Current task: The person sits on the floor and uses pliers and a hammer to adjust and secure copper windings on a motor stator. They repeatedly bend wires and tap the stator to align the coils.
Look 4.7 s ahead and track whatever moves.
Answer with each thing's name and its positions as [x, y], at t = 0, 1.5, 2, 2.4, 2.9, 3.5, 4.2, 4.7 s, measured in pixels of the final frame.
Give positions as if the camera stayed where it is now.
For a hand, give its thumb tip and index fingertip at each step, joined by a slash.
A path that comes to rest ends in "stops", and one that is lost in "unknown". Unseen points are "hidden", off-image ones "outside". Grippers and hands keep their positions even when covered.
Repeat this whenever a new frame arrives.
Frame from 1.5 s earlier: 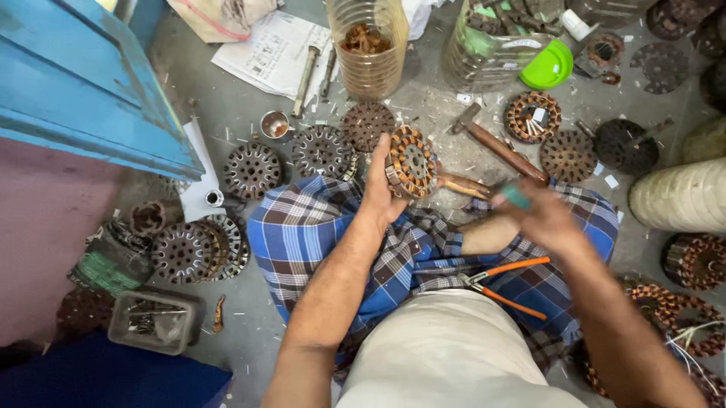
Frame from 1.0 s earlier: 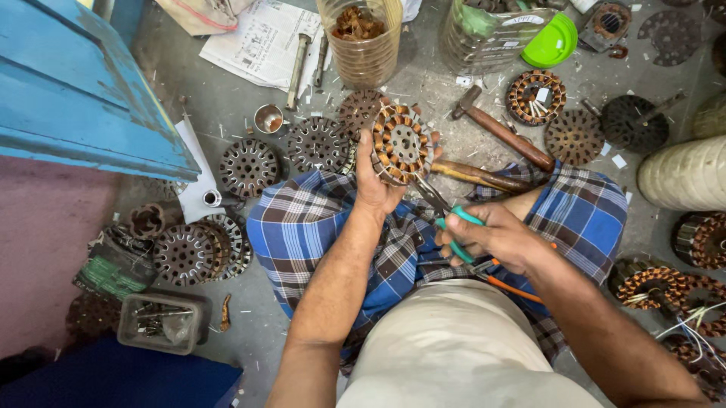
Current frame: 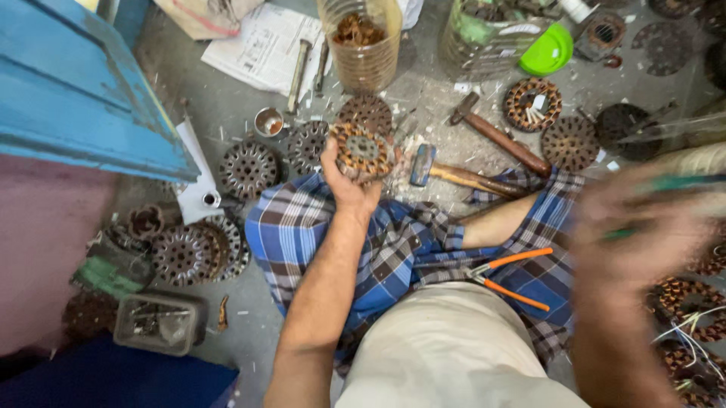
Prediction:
copper-wound motor stator: [361, 152] [397, 153] [381, 145] [386, 147] [392, 146] [384, 148] [395, 149] [388, 153]
teal-handled long-nose pliers: [652, 198] [451, 212] [510, 193] [461, 194] [448, 213] [452, 212] [451, 215] [435, 210]
left hand: [332, 143]/[362, 123] [355, 146]/[393, 113] [359, 151]/[384, 120] [370, 152]/[389, 117] [365, 156]/[398, 114] [349, 144]/[386, 119] [368, 152]/[400, 120] [362, 157]/[389, 117]
right hand: [606, 194]/[590, 200] [449, 224]/[445, 240] [496, 200]/[504, 176] [456, 213]/[468, 201] [464, 221]/[468, 244] [462, 226]/[448, 233] [458, 223]/[451, 242] [452, 202]/[438, 230]

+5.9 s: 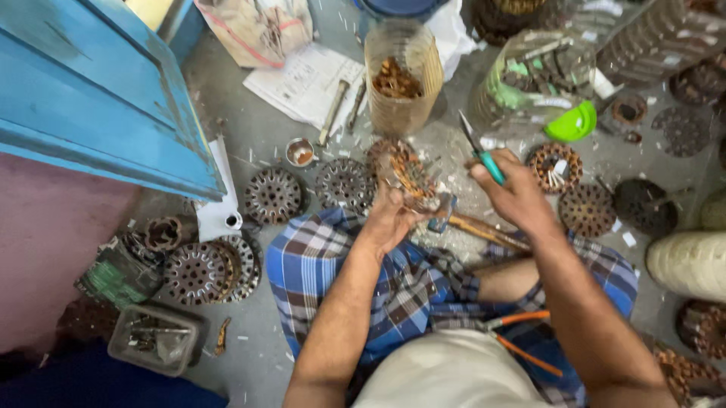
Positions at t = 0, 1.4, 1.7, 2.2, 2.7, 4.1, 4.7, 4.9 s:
copper-wound motor stator: [406, 176] [436, 225] [463, 204] [439, 202] [440, 201] [405, 183] stops
teal-handled long-nose pliers: [480, 153] [515, 258] [500, 267] [513, 255] [493, 245] [467, 95] [451, 91] [476, 118]
left hand: [390, 192]/[401, 161] [381, 183]/[465, 204] [416, 198]/[454, 197] [435, 206]/[438, 195] [440, 210]/[439, 196] [410, 188]/[397, 174] stops
right hand: [474, 172]/[473, 164] [517, 279]/[517, 287] [508, 287]/[495, 304] [516, 273]/[524, 254] [492, 267]/[509, 255] [479, 126]/[479, 106] [474, 114]/[480, 115] [497, 143]/[490, 132]

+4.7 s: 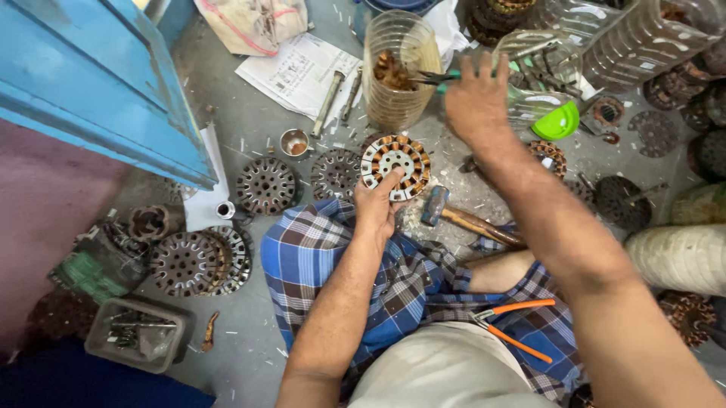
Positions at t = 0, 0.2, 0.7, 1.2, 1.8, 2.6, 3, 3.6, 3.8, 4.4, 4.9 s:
teal-handled long-nose pliers: [440, 79] [465, 105] [468, 193] [460, 206] [457, 202] [495, 182] [445, 75] [471, 183] [472, 184] [462, 206] [462, 209]
left hand: [399, 171]/[388, 159] [397, 169]/[385, 158] [401, 173]/[391, 159] [405, 175]/[393, 161] [408, 176]/[395, 161] [402, 173]/[384, 155] [396, 172]/[386, 162] [404, 171]/[393, 160] [405, 171]/[394, 159] [413, 175]/[402, 159] [414, 176]/[403, 162]
right hand: [462, 102]/[467, 104] [484, 130]/[477, 120] [490, 206]/[484, 186] [471, 223]/[474, 207] [450, 222]/[469, 211] [488, 197]/[479, 201] [456, 88]/[461, 83] [491, 196]/[485, 179] [488, 198]/[485, 181] [460, 223]/[467, 210] [463, 224]/[472, 217]

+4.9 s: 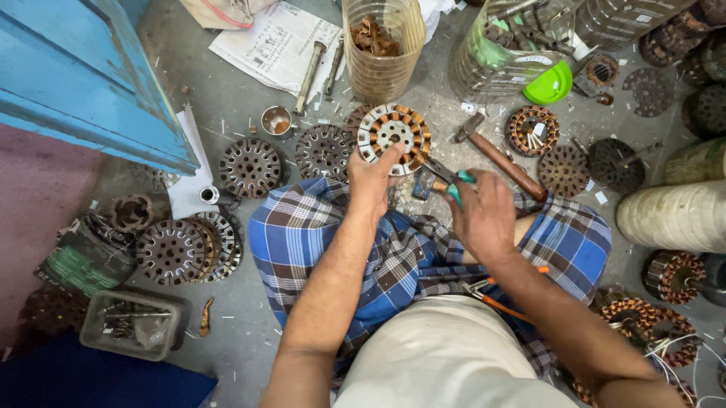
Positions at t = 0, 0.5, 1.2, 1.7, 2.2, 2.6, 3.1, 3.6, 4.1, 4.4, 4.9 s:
copper-wound motor stator: [394, 139] [395, 141] [383, 137] [374, 126] [381, 133] [384, 136] [384, 138] [405, 143] [385, 140] [379, 137] [384, 141]
teal-handled long-nose pliers: [449, 180] [448, 187] [506, 183] [427, 30] [457, 148] [454, 160] [448, 164] [459, 198] [487, 41] [443, 72] [458, 161]
copper coil piece: hidden [427, 161] [514, 144] hidden hidden hidden hidden hidden hidden hidden hidden
copper coil piece: hidden hidden hidden hidden hidden hidden hidden [429, 170] outside hidden hidden
left hand: [399, 148]/[388, 134] [402, 152]/[389, 131] [392, 145]/[376, 128] [370, 134]/[366, 128] [384, 138]/[377, 128] [388, 141]/[379, 130] [389, 143]/[379, 131] [408, 156]/[395, 134] [385, 144]/[377, 136] [384, 139]/[376, 131] [389, 144]/[381, 131]
right hand: [450, 196]/[460, 189] [441, 196]/[455, 196] [509, 202]/[499, 221] [446, 47]/[451, 47] [480, 164]/[468, 144] [466, 177]/[465, 160] [465, 182]/[464, 164] [472, 191]/[468, 215] [484, 63]/[483, 44] [458, 104]/[451, 80] [480, 175]/[469, 157]

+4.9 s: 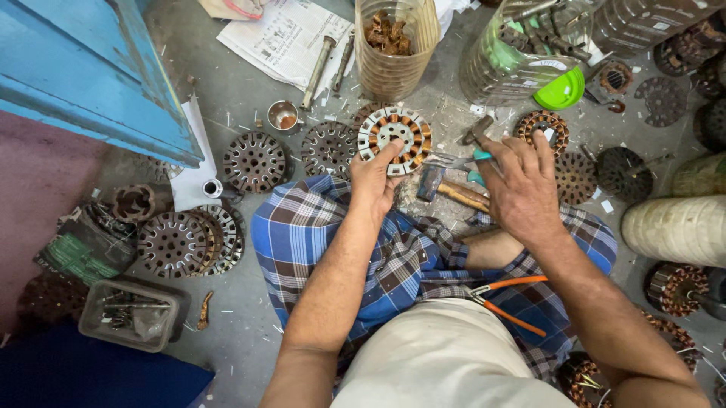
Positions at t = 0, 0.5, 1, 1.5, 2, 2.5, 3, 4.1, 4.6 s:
copper-wound motor stator: [394, 141] [399, 144] [414, 140] [389, 139] [392, 132] [397, 136] [400, 140] [405, 143] [423, 140]
teal-handled long-nose pliers: [468, 163] [454, 186] [465, 199] [541, 59] [474, 123] [467, 164] [456, 175] [457, 189] [476, 212]
copper coil piece: hidden hidden [443, 166] outside hidden hidden hidden hidden hidden
copper coil piece: hidden hidden hidden hidden hidden hidden hidden [437, 162] [461, 176]
left hand: [398, 144]/[390, 131] [404, 147]/[396, 134] [416, 152]/[407, 135] [391, 139]/[384, 130] [397, 140]/[391, 129] [401, 143]/[395, 131] [407, 145]/[401, 133] [412, 152]/[407, 140] [420, 156]/[411, 137]
right hand: [490, 178]/[480, 160] [458, 199]/[467, 181] [468, 196]/[462, 221] [514, 73]/[518, 47] [486, 148]/[479, 123] [484, 176]/[480, 158] [471, 198]/[472, 180] [449, 203]/[459, 208] [502, 223]/[472, 250]

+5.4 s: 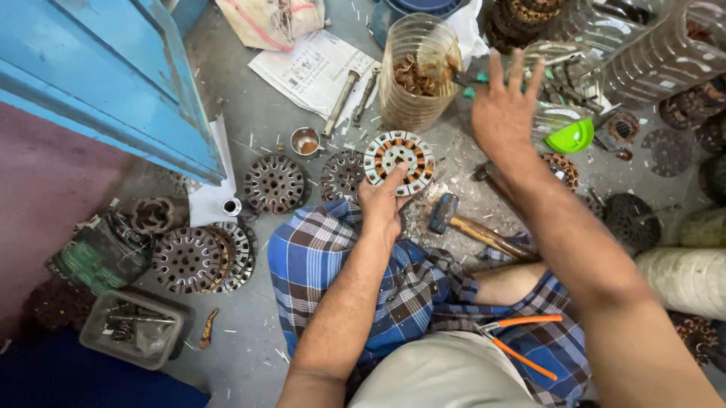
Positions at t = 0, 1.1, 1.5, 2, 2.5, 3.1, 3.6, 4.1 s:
copper-wound motor stator: [398, 163] [406, 163] [407, 161] [404, 160] [403, 156] [406, 159] [416, 163] [432, 165]
teal-handled long-nose pliers: [473, 83] [479, 195] [433, 168] [500, 162] [469, 86] [478, 206] [468, 223] [471, 229]
left hand: [404, 166]/[393, 155] [405, 163]/[402, 154] [400, 163]/[399, 158] [398, 160]/[394, 157] [401, 163]/[400, 154] [410, 170]/[403, 159] [421, 176]/[412, 162] [431, 185]/[428, 167]
right hand: [479, 97]/[487, 101] [456, 218]/[462, 203] [421, 189]/[440, 178] [473, 184]/[474, 182] [464, 105]/[471, 106] [479, 225]/[481, 230] [473, 225]/[469, 240] [496, 231]/[479, 249]

